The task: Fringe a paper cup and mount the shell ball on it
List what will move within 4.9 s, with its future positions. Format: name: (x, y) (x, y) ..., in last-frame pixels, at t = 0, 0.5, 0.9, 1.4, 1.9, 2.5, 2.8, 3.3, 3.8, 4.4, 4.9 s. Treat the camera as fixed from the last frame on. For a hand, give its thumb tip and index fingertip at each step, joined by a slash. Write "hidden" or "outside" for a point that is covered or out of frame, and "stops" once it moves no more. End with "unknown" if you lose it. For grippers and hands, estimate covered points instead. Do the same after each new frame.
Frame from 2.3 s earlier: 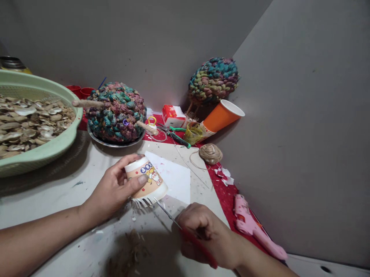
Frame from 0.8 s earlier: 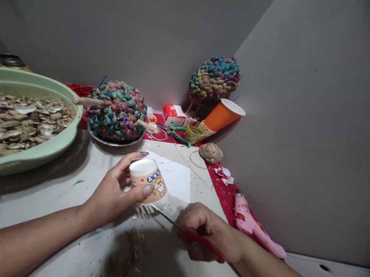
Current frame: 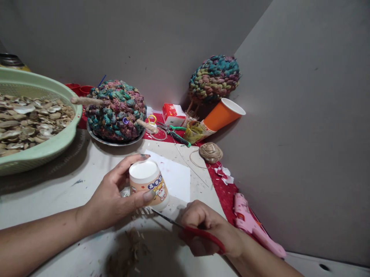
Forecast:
cartoon-printed paper cup: (148, 184) (146, 182) (142, 183) (141, 187) (141, 187) (140, 175) (140, 174) (143, 178) (144, 179) (144, 180) (146, 182)
red-handled scissors: (186, 229) (191, 232) (173, 229) (168, 226) (166, 228) (174, 229) (178, 228) (178, 226) (179, 226) (179, 228) (180, 230)
left hand: (153, 192)/(146, 160) (150, 175)/(145, 159) (152, 173)/(146, 166) (156, 181)/(147, 168) (155, 181)/(146, 169) (145, 165)/(138, 157) (143, 165)/(136, 154) (147, 170)/(141, 158) (148, 171)/(141, 158) (148, 172)/(142, 160) (150, 176)/(144, 161)
right hand: (195, 256)/(206, 252) (197, 262)/(205, 252) (183, 247)/(196, 244) (177, 236)/(187, 242) (177, 240)/(185, 244) (178, 249)/(197, 247) (174, 249)/(197, 240) (174, 249)/(199, 243) (172, 250)/(200, 240) (172, 253)/(201, 242) (170, 264)/(202, 244)

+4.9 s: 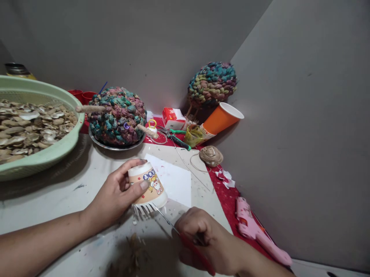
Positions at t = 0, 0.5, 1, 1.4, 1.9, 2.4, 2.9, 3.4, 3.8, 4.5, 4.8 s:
left hand: (150, 180)/(145, 165) (151, 184)/(145, 164) (154, 187)/(146, 166) (148, 178)/(141, 160) (150, 179)/(142, 162) (149, 178)/(142, 162) (150, 178)/(142, 163) (150, 179)/(141, 166) (151, 183)/(143, 168) (154, 197)/(143, 156) (152, 200)/(144, 156)
right hand: (171, 272)/(204, 251) (172, 268)/(205, 252) (177, 260)/(198, 254) (172, 264)/(197, 253) (174, 261)/(199, 253) (174, 262)/(199, 251) (171, 262)/(200, 251) (170, 264)/(202, 252) (170, 265)/(202, 252) (178, 262)/(206, 255) (192, 254)/(204, 260)

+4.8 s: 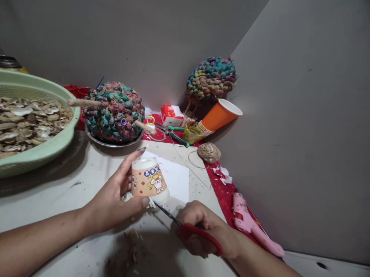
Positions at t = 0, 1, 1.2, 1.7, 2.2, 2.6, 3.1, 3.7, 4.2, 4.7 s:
cartoon-printed paper cup: (149, 182) (149, 183) (149, 184) (147, 185) (142, 183) (141, 186) (141, 187) (142, 183) (141, 184) (141, 186)
red-handled scissors: (184, 227) (186, 224) (185, 226) (187, 224) (170, 222) (167, 222) (166, 227) (170, 224) (167, 223) (166, 225)
left hand: (149, 197)/(142, 152) (149, 201)/(143, 154) (151, 197)/(147, 156) (150, 181)/(146, 159) (149, 177)/(144, 160) (151, 183)/(146, 166) (150, 185)/(147, 166) (150, 177)/(145, 162) (152, 180)/(146, 166) (151, 181)/(145, 167)
right hand: (189, 248)/(200, 253) (199, 236)/(202, 251) (202, 240)/(204, 254) (181, 251)/(204, 243) (180, 233)/(187, 238) (175, 231)/(181, 236) (175, 239)/(184, 245) (180, 240)/(193, 242) (176, 234)/(185, 239) (177, 237)/(186, 244)

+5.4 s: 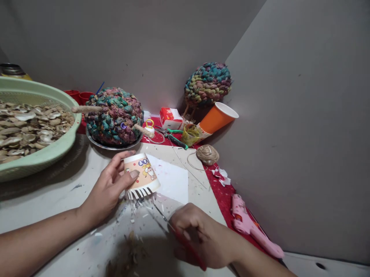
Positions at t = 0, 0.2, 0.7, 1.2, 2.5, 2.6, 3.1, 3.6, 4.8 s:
cartoon-printed paper cup: (141, 176) (141, 177) (143, 179) (144, 180) (147, 183) (147, 183) (147, 186) (147, 188) (141, 181)
red-handled scissors: (175, 231) (178, 227) (179, 224) (180, 225) (180, 225) (181, 226) (176, 231) stops
left hand: (139, 168)/(135, 155) (140, 169)/(135, 157) (141, 173)/(139, 159) (143, 174)/(141, 161) (144, 178)/(143, 165) (146, 180)/(144, 165) (150, 183)/(145, 166) (150, 187)/(146, 168) (142, 176)/(138, 160)

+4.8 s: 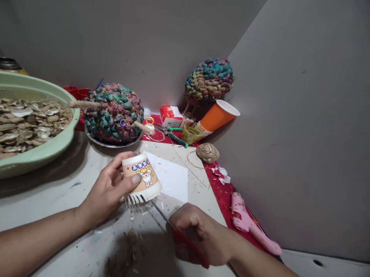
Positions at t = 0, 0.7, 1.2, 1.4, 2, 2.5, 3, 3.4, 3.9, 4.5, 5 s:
cartoon-printed paper cup: (141, 179) (143, 181) (144, 181) (144, 181) (146, 184) (147, 183) (147, 184) (149, 184) (146, 181) (142, 181) (140, 185)
red-handled scissors: (176, 230) (176, 229) (178, 230) (179, 230) (179, 232) (180, 228) (182, 225) (183, 225) (189, 218) (169, 217) (165, 219)
left hand: (142, 173)/(138, 158) (145, 177)/(140, 161) (145, 178)/(140, 162) (144, 178)/(140, 162) (147, 184)/(143, 165) (148, 197)/(140, 153) (147, 200)/(142, 154) (148, 201)/(143, 156) (148, 181)/(145, 161) (147, 179)/(142, 161) (150, 182)/(144, 165)
right hand: (174, 256)/(196, 247) (170, 255)/(195, 245) (171, 253)/(197, 245) (171, 254)/(199, 245) (172, 256)/(200, 245) (175, 251)/(200, 249) (187, 248)/(198, 250) (193, 244)/(200, 253) (187, 242)/(200, 240) (173, 224)/(183, 233) (173, 226)/(177, 231)

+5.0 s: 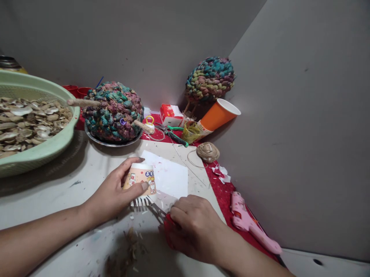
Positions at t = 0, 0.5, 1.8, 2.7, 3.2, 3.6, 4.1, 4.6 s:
cartoon-printed paper cup: (140, 184) (139, 185) (144, 177) (144, 178) (144, 178) (145, 179) (148, 184) (146, 184)
red-handled scissors: (165, 218) (164, 221) (174, 224) (176, 223) (176, 222) (176, 223) (177, 227) (173, 226)
left hand: (150, 181)/(144, 164) (149, 182)/(144, 165) (148, 174)/(140, 157) (149, 176)/(141, 158) (149, 176)/(142, 159) (149, 178)/(143, 161) (151, 184)/(147, 164) (151, 180)/(143, 160)
right hand: (173, 225)/(177, 230) (174, 228)/(178, 235) (166, 249)/(190, 244) (167, 252)/(188, 246) (168, 257)/(190, 244) (165, 257)/(192, 245) (168, 253)/(195, 245) (166, 247)/(194, 242)

